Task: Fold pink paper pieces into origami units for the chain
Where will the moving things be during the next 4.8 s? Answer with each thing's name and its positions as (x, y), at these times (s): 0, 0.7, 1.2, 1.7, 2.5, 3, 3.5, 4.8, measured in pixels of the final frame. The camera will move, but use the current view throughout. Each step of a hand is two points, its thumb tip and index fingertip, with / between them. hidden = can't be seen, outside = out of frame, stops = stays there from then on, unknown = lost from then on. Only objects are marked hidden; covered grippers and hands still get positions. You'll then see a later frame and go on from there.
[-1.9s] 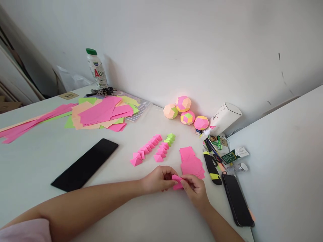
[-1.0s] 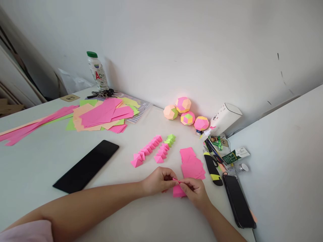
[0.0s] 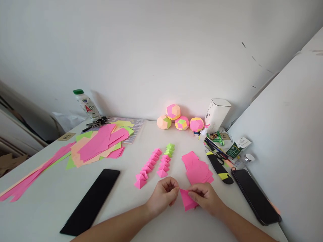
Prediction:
small pink origami paper piece: (188, 199) (187, 197) (186, 200) (189, 199) (187, 195) (186, 197) (186, 194) (184, 192)
left hand: (181, 188)/(176, 189) (184, 188)/(178, 191) (189, 194)/(183, 196) (187, 191)/(184, 192) (182, 185)/(180, 182) (184, 194)/(183, 189) (179, 187)/(178, 190) (183, 195)/(188, 181)
right hand: (188, 193)/(185, 196) (192, 187)/(195, 194) (188, 194)/(189, 200) (191, 192)/(194, 197) (190, 189)/(193, 191) (189, 196)/(191, 199) (191, 190)/(189, 187) (188, 193)/(191, 195)

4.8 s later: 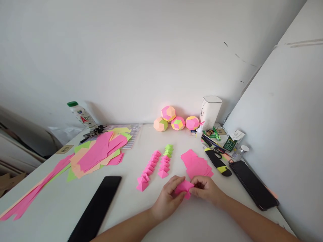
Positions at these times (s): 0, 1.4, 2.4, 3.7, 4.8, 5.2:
small pink origami paper piece: (185, 188) (185, 192) stops
left hand: (184, 192)/(188, 177) (185, 192)/(190, 198) (187, 188)/(185, 197) (187, 191)/(186, 197) (184, 185)/(179, 191) (185, 187)/(180, 192)
right hand: (189, 189)/(192, 191) (191, 188)/(190, 188) (194, 182)/(193, 185) (188, 190)/(187, 194) (193, 181)/(194, 183) (190, 186)/(192, 194)

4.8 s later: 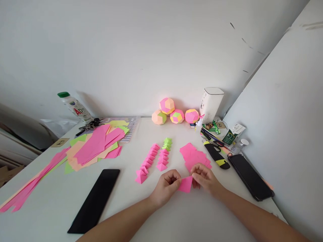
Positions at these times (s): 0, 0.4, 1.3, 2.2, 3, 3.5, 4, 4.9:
left hand: (183, 179)/(178, 184) (184, 181)/(179, 185) (189, 192)/(185, 184) (188, 185)/(184, 184) (184, 188)/(189, 176) (185, 184)/(188, 176) (186, 184)/(190, 182) (186, 184)/(191, 185)
right hand: (192, 174)/(193, 177) (189, 179)/(191, 187) (187, 186)/(192, 187) (190, 177)/(195, 180) (187, 186)/(193, 188) (189, 183)/(196, 186) (190, 180)/(195, 184) (189, 180)/(188, 179)

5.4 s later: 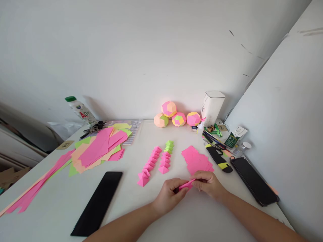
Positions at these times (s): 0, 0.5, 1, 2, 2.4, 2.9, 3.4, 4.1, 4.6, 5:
left hand: (188, 187)/(192, 189) (189, 185)/(191, 189) (188, 186)/(192, 189) (187, 186)/(191, 189) (188, 186)/(188, 191) (189, 185)/(185, 192) (188, 184)/(186, 188) (188, 185)/(190, 190) (187, 185)/(188, 190) (187, 185)/(187, 189)
right hand: (192, 183)/(189, 180) (192, 182)/(189, 180) (192, 181)/(192, 181) (192, 180)/(194, 180) (193, 181)/(195, 183) (192, 183)/(190, 183) (191, 181)/(190, 184) (190, 186)/(187, 188) stops

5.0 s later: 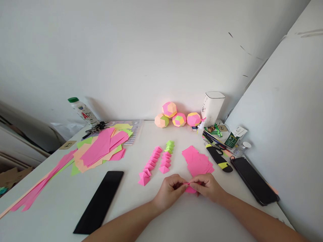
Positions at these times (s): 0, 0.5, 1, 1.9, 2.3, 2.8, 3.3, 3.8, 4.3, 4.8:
left hand: (187, 184)/(187, 188) (186, 186)/(183, 191) (188, 187)/(183, 190) (186, 182)/(182, 186) (189, 187)/(183, 190) (184, 178)/(179, 183) (187, 183)/(185, 188) (190, 194)/(186, 192) (189, 188)/(189, 184) (188, 191)/(193, 180)
right hand: (190, 185)/(187, 187) (190, 185)/(190, 191) (190, 186)/(192, 190) (193, 182)/(195, 184) (193, 187)/(195, 190) (196, 175)/(198, 177) (190, 183)/(192, 186) (190, 185)/(192, 187) (189, 187)/(192, 190) (189, 189)/(199, 192)

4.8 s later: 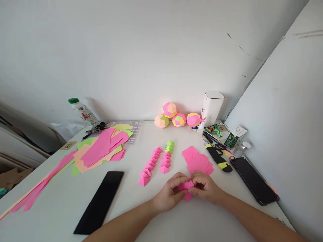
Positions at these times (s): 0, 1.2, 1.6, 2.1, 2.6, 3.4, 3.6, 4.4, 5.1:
left hand: (188, 191)/(193, 180) (188, 187)/(194, 191) (188, 188)/(193, 191) (187, 186)/(189, 188) (189, 186)/(189, 185) (188, 184)/(186, 187) (189, 185)/(187, 188) (189, 185)/(186, 188) (186, 183)/(182, 187)
right hand: (189, 189)/(198, 192) (190, 184)/(193, 185) (190, 184)/(193, 187) (190, 184)/(189, 183) (190, 184)/(187, 184) (190, 184)/(188, 188) (189, 185)/(186, 185) (190, 185)/(187, 188) (190, 184)/(188, 188)

